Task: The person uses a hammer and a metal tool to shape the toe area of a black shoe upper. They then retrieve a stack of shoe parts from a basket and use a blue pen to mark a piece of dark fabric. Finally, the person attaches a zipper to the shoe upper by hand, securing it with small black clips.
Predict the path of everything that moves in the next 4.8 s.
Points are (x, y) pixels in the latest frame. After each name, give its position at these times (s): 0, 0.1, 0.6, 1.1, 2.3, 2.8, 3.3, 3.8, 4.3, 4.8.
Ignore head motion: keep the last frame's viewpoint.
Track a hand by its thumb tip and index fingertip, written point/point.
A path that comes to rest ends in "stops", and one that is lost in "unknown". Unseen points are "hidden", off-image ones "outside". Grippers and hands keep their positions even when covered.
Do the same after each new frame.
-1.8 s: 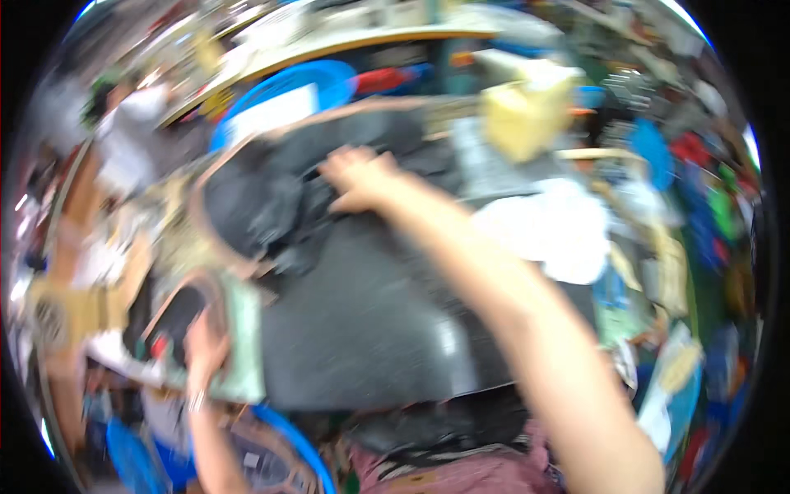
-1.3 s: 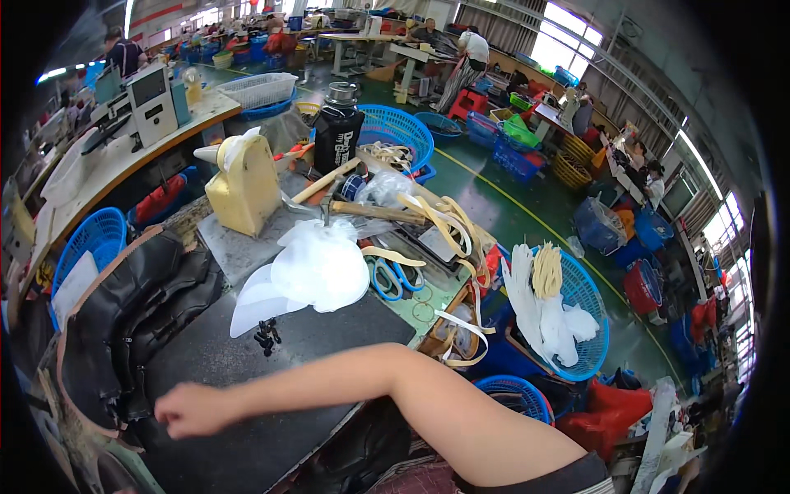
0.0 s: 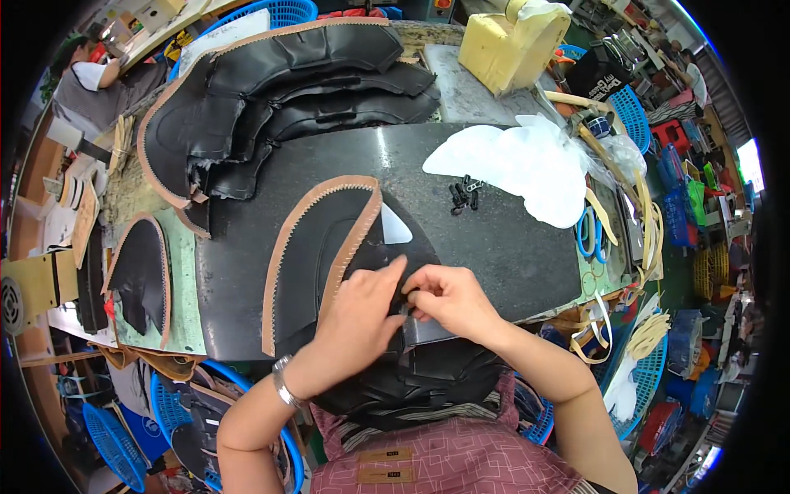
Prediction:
black toe piece with tan trim: (327, 259) (325, 261) (319, 263) (321, 265) (316, 268) (318, 274) (310, 279) (314, 268) (317, 264) (323, 259)
black leather side panel with zipper edge: hidden hidden hidden hidden hidden hidden (433, 378) (447, 335) (460, 354) (461, 353)
small black zipper slider: hidden hidden (471, 233) (406, 303) (403, 295) hidden hidden hidden hidden hidden
left hand: (400, 319)/(412, 285) (396, 314)/(398, 293) (392, 309)/(389, 302) (392, 316)/(389, 304) (400, 301)/(398, 289) (411, 296)/(410, 288) (402, 306)/(402, 304) (399, 318)/(400, 312) (385, 285)/(388, 292) (389, 295)/(383, 295)
right hand: (410, 295)/(406, 295) (433, 274)/(430, 269) (474, 243)/(482, 232) (424, 311)/(418, 298) (414, 303)/(400, 250) (432, 375)/(406, 361) (448, 355)/(466, 336) (403, 286)/(406, 262) (423, 340)/(435, 324) (419, 329)/(431, 318)

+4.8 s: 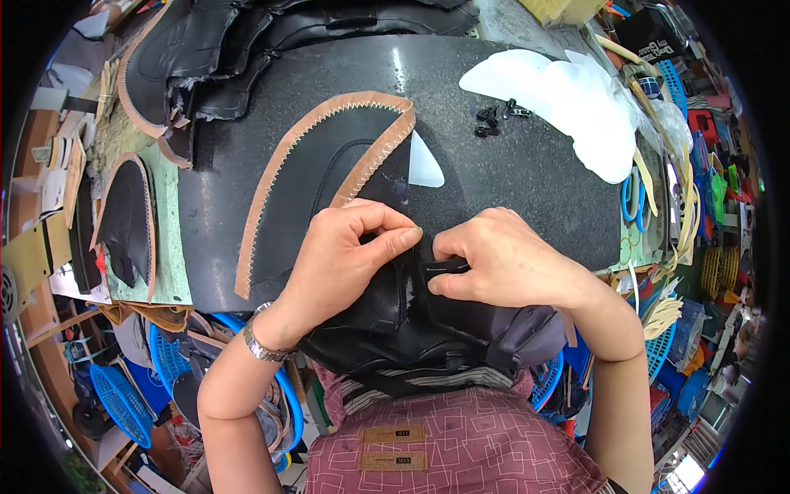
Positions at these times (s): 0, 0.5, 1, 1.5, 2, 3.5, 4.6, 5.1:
black toe piece with tan trim: (331, 185) (329, 185) (328, 186) (327, 185) (327, 183) (326, 187) (347, 204) (350, 192)
black leather side panel with zipper edge: (494, 315) (474, 317) (478, 312) (476, 315) (477, 304) (478, 307) (498, 317) (488, 315)
black toe piece with tan trim: (126, 225) (126, 225) (126, 225) (126, 225) (126, 225) (126, 225) (122, 217) (105, 222)
left hand: (413, 236)/(405, 234) (412, 234)/(404, 232) (413, 243)/(407, 235) (415, 240)/(410, 233) (414, 236)/(406, 234) (419, 247)/(409, 240) (146, 216)/(130, 199) (83, 208)/(88, 224)
right hand: (446, 281)/(461, 267) (435, 268)/(420, 244) (421, 280)/(420, 214) (430, 274)/(421, 240) (435, 283)/(426, 269) (436, 280)/(427, 266) (466, 254)/(481, 194) (490, 240)/(494, 176)

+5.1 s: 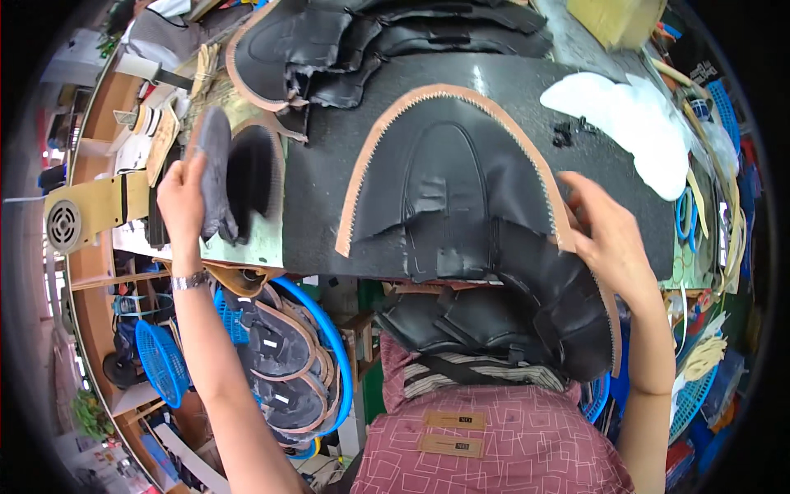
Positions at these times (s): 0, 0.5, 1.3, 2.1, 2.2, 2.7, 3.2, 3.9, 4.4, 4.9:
black toe piece with tan trim: (447, 183) (477, 126) (525, 182) (384, 234) (461, 263) (475, 277) (475, 277) (475, 277) (475, 277) hidden
black leather side panel with zipper edge: (555, 296) (561, 293) (576, 287) (551, 310) (552, 302) (560, 291) (570, 301) (558, 288) stops
black toe piece with tan trim: (212, 173) (393, 193) (437, 148) (437, 167) (424, 165) (435, 162) (437, 169) (432, 169) stops
small black zipper slider: hidden hidden hidden hidden hidden hidden hidden (549, 190) (509, 209) (519, 198)
left hand: (187, 160)/(188, 176) (534, 200)/(513, 198) (493, 159)/(485, 170) (523, 217)/(500, 182) (491, 190)/(490, 181) (468, 196)/(471, 160) (490, 240)/(504, 205) (497, 227)/(490, 217) (497, 222)/(494, 211) (498, 220)/(493, 210)
right hand: (561, 234)/(566, 179) (544, 200)/(540, 173) (533, 194)/(534, 155) (510, 232)/(524, 207) (505, 227)/(522, 206) (506, 213)/(504, 212) (521, 222)/(526, 219) (550, 183)/(546, 180) (515, 216)/(518, 179) (519, 205)/(523, 156)

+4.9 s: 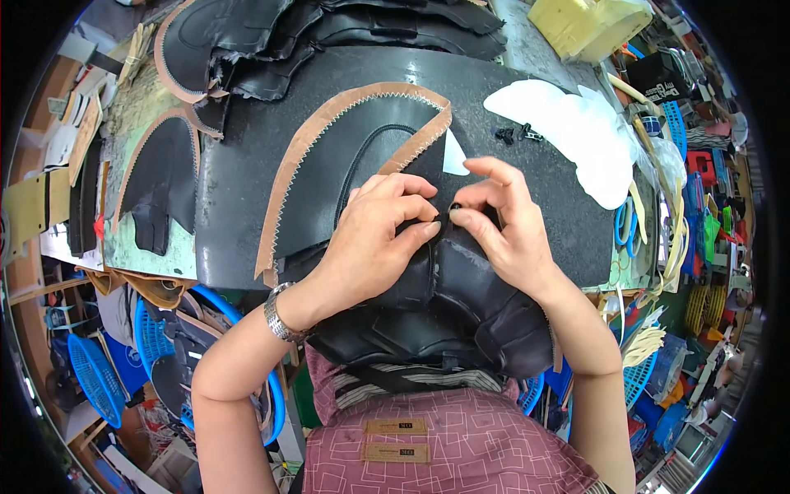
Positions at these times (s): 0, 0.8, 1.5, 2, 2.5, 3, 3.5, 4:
black toe piece with tan trim: (352, 175) (350, 180) (348, 183) (352, 180) (350, 181) (352, 182) (352, 184) (369, 186)
small black zipper slider: (454, 209) (459, 200) (452, 232) (470, 185) (456, 203) (447, 231) hidden hidden
black shoe side panel with dark lining: hidden hidden hidden hidden hidden hidden (394, 345) (631, 392)
left hand: (429, 230)/(424, 220) (436, 230)/(427, 222) (437, 232)/(429, 225) (438, 232)/(431, 225) (440, 234)/(432, 225) (444, 227)/(441, 219) (453, 228)/(448, 221) (466, 223)/(462, 219)
right hand: (453, 216)/(464, 164) (463, 203)/(461, 162) (462, 249)/(470, 228) (469, 194)/(453, 189) (457, 195)/(449, 183) (451, 257)/(442, 242) (394, 336)/(376, 321) (704, 328)/(714, 296)

